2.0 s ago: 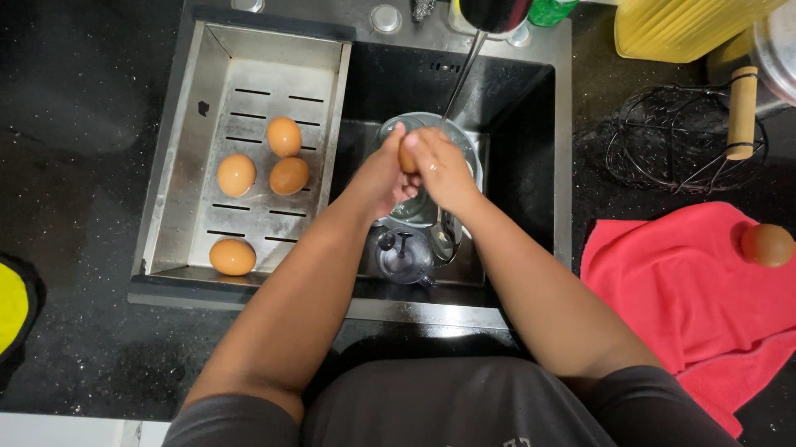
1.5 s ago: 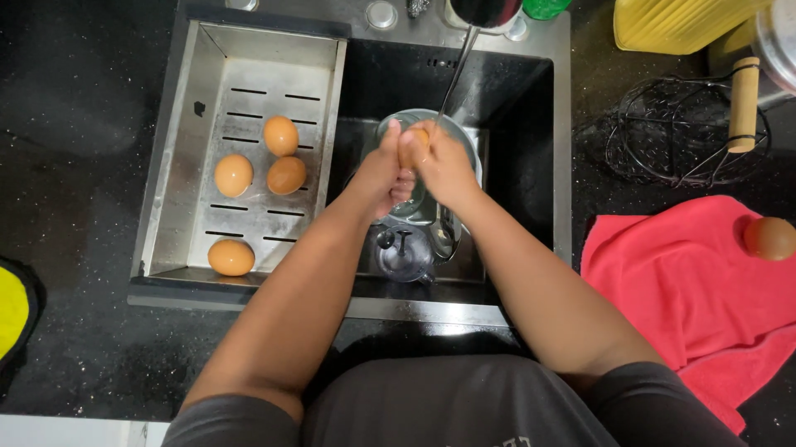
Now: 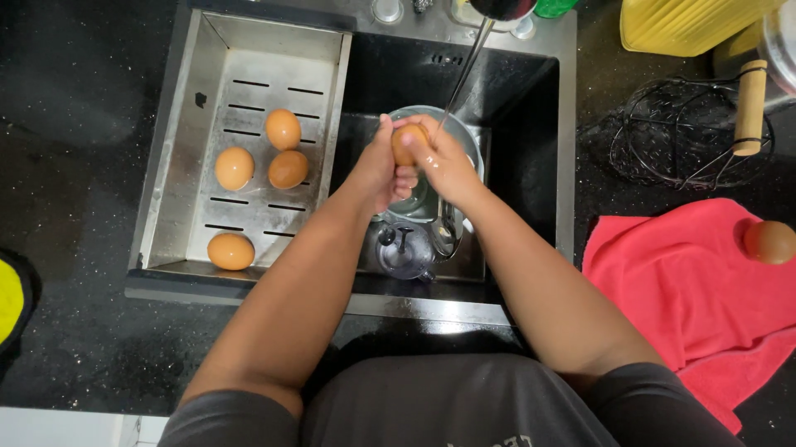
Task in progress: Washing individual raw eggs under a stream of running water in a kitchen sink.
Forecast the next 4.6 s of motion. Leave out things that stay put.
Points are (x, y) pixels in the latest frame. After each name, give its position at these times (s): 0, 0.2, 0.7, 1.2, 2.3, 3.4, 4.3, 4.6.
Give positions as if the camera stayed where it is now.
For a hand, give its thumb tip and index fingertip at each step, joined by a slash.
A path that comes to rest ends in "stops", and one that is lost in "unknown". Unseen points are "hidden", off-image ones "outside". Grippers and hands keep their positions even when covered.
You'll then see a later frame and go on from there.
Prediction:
left hand: (383, 113)/(411, 153) (387, 111)/(412, 156) (392, 111)/(425, 129) (392, 120)/(410, 169) (395, 119)/(426, 153) (400, 116)/(420, 137) (397, 121)/(422, 145) (409, 126)/(418, 135)
right hand: (408, 134)/(397, 129) (402, 146)/(401, 128) (433, 114)/(408, 126) (413, 128)/(402, 128) (427, 118)/(404, 115) (424, 121)/(403, 118) (422, 130)/(403, 123) (418, 147)/(408, 123)

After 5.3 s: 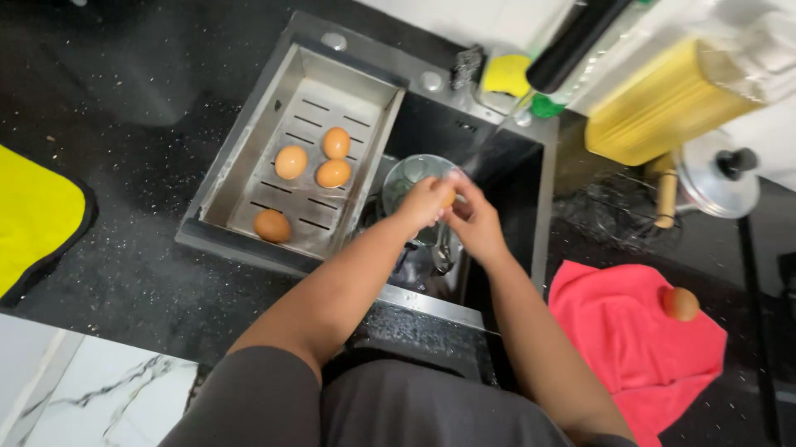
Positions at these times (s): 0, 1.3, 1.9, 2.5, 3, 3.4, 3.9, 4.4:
brown egg: (446, 196) (456, 151) (456, 140) (458, 146) (454, 148) (456, 143) (454, 154) (429, 114)
left hand: (453, 175)/(451, 191) (455, 124)/(462, 141) (468, 150)/(463, 140) (459, 118)/(470, 139) (449, 115)/(468, 140) (442, 113)/(464, 140) (458, 124)/(474, 145) (443, 121)/(428, 99)
right hand: (441, 214)/(453, 172) (442, 268)/(441, 245) (471, 151)/(481, 128) (478, 138)/(466, 128) (468, 139)/(458, 133) (453, 148)/(459, 127) (475, 143)/(457, 144) (439, 159)/(437, 142)

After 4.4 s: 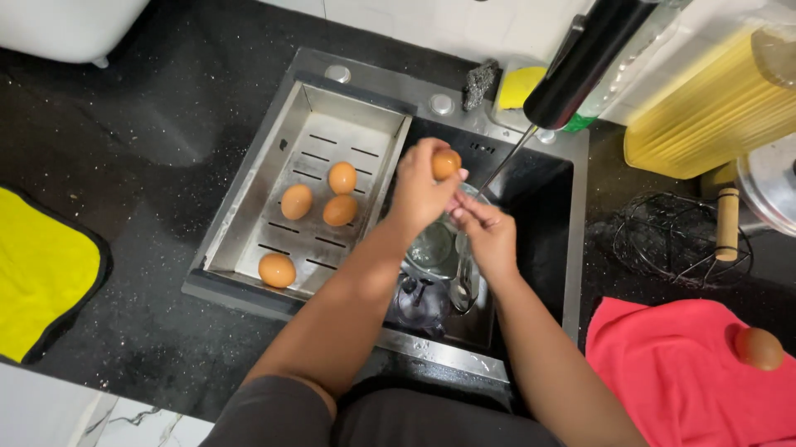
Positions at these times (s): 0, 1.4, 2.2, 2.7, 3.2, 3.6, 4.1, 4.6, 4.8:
brown egg: (445, 164) hidden (385, 170) stops
brown egg: (757, 349) (757, 349) (757, 349) (777, 363) (782, 336) (501, 202) (484, 202) stops
left hand: (461, 171)/(444, 148) (419, 165)/(420, 120) (588, 288)/(589, 289) (548, 325)/(562, 292) (499, 267)/(473, 265) (469, 200)/(469, 211) (483, 178)/(495, 191) (490, 181)/(499, 187) (480, 175)/(497, 195)
right hand: (458, 210)/(456, 191) (461, 270)/(462, 249) (618, 340)/(622, 311) (772, 368)/outside outside (514, 202)/(504, 184) (474, 203)/(495, 175) (502, 187)/(483, 175) (506, 184)/(482, 179)

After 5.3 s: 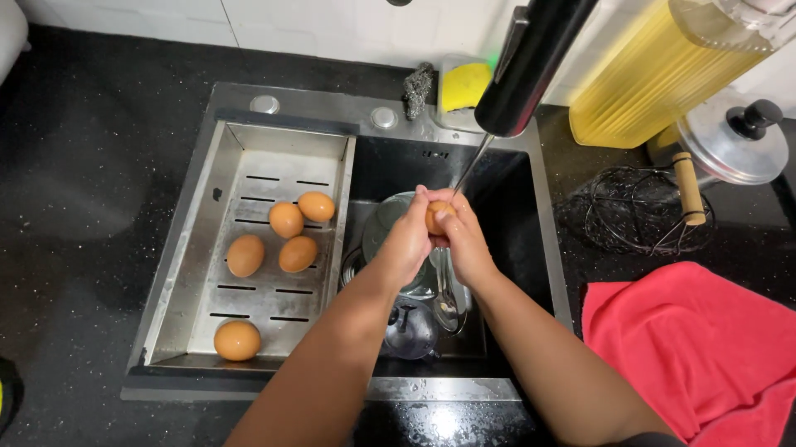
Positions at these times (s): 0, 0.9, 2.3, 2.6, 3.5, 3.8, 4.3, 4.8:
brown egg: (439, 217) (434, 212) (424, 215) (424, 219) (423, 212) (423, 207) (416, 215) (422, 216)
left hand: (420, 190)/(450, 203) (412, 186)/(445, 203) (408, 183)/(441, 190) (412, 186)/(432, 191) (416, 192)/(406, 180) (411, 188)/(406, 184) (391, 181)/(405, 183) (391, 177)/(410, 176)
right hand: (443, 208)/(429, 200) (427, 210)/(423, 199) (443, 190)/(421, 198) (437, 196)/(418, 199) (434, 194)/(413, 188) (420, 205)/(411, 192) (424, 198)/(408, 194) (433, 191)/(409, 188)

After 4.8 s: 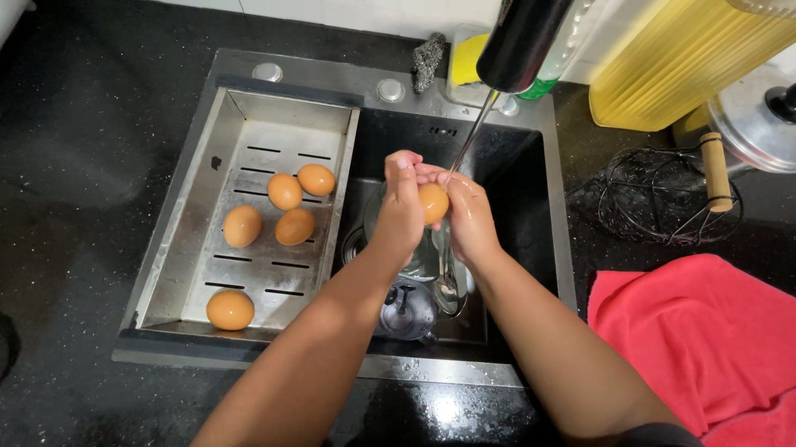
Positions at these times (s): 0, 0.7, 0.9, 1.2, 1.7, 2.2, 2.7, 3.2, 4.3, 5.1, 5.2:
left hand: (398, 159)/(419, 160) (408, 165)/(422, 158) (409, 168)/(422, 159) (417, 169)/(427, 160) (419, 168)/(434, 162) (416, 176)/(431, 163) (429, 173)/(446, 175) (430, 180)/(447, 180) (406, 170)/(433, 163) stops
right hand: (443, 175)/(418, 172) (429, 193)/(422, 186) (442, 181)/(429, 187) (446, 183)/(429, 187) (447, 179)/(423, 186) (446, 181)/(424, 186) (453, 180)/(434, 182) (465, 172)/(433, 177) (447, 190)/(428, 180) (452, 179)/(429, 184) (438, 188)/(429, 180)

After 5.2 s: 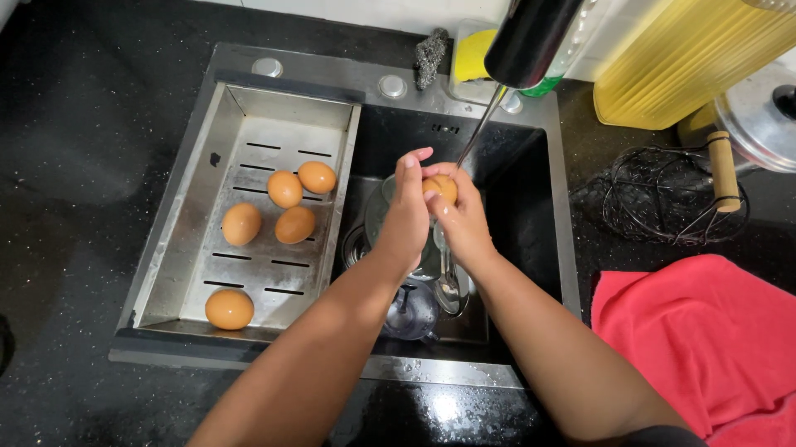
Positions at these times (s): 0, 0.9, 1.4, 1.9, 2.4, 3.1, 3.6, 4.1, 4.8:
brown egg: (439, 192) (435, 193) (433, 191) (432, 189) (437, 185) (439, 189) (445, 190) (452, 189) (356, 133)
left hand: (407, 161)/(431, 153) (424, 176)/(435, 173) (412, 159)/(434, 181) (402, 159)/(425, 193) (414, 156)/(425, 203) (412, 160)/(433, 214) (429, 169)/(457, 193) (466, 204)/(453, 168) (368, 153)/(349, 110)
right hand: (436, 184)/(427, 176) (434, 181)/(433, 165) (425, 190)/(423, 171) (421, 196)/(423, 173) (428, 198)/(429, 165) (455, 172)/(436, 172) (468, 165)/(440, 174) (477, 164)/(442, 158) (426, 194)/(404, 187)

